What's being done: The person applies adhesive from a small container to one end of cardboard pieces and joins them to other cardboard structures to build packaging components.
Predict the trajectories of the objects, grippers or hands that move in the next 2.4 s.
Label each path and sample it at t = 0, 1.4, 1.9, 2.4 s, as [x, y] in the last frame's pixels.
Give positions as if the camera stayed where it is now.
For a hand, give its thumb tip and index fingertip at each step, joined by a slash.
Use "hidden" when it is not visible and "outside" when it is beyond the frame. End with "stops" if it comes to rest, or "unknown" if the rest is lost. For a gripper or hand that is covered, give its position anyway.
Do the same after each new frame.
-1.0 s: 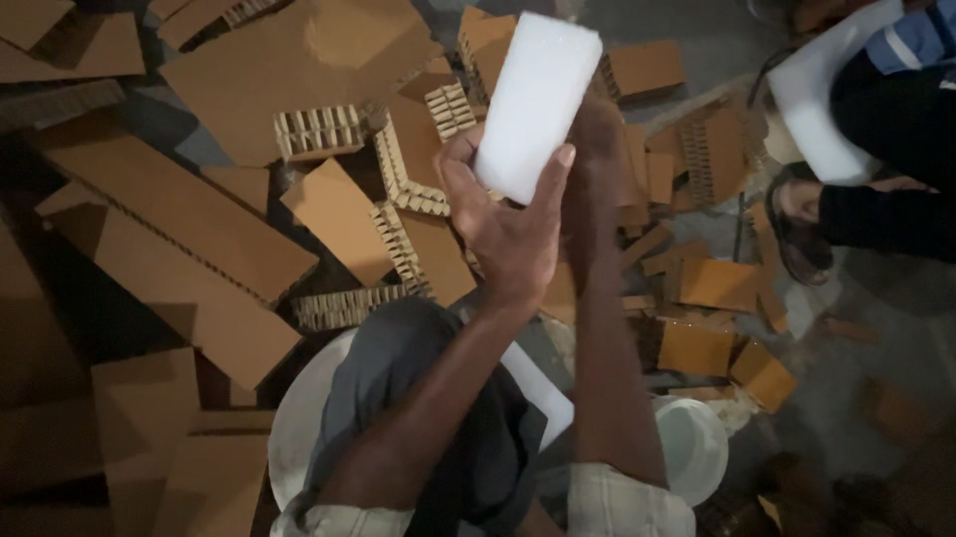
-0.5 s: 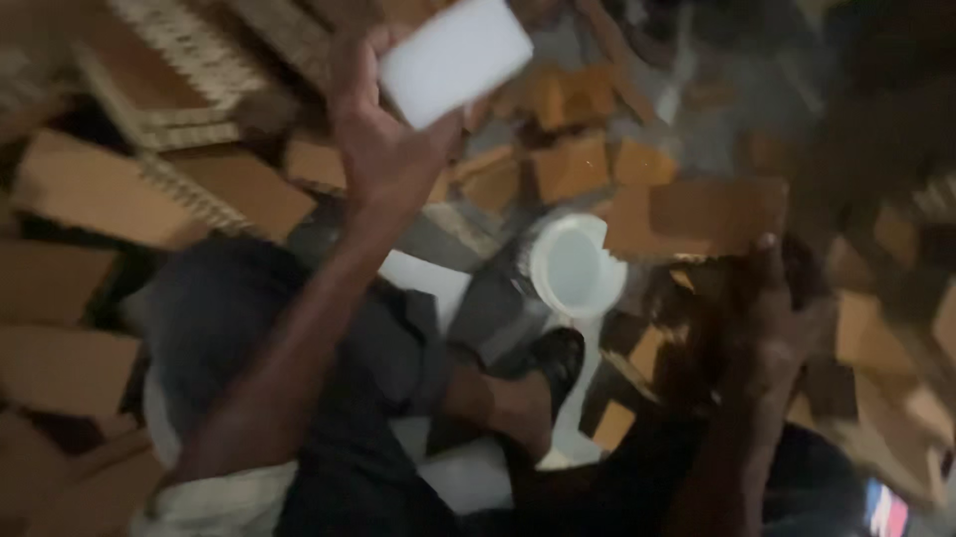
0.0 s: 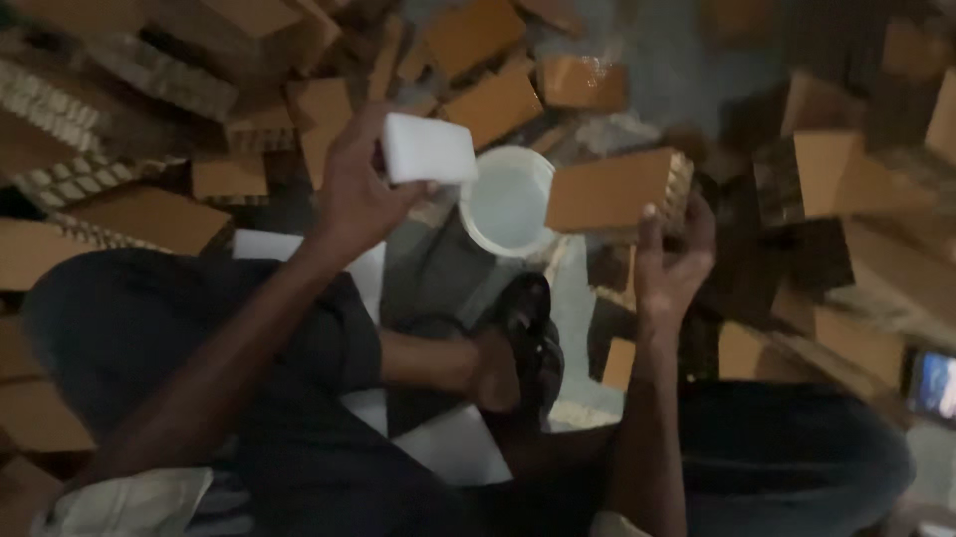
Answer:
white foam block: [429, 151] [496, 192] [489, 182] [489, 192]
brown honeycomb cardboard block: [617, 192] [579, 210] stops
left hand: [436, 177]/[415, 115] [492, 223]/[492, 174] [495, 182]/[495, 133] [480, 213]/[498, 155]
right hand: [649, 203]/[686, 184] [603, 254]/[637, 155] [599, 254]/[635, 159] [608, 255]/[637, 163]

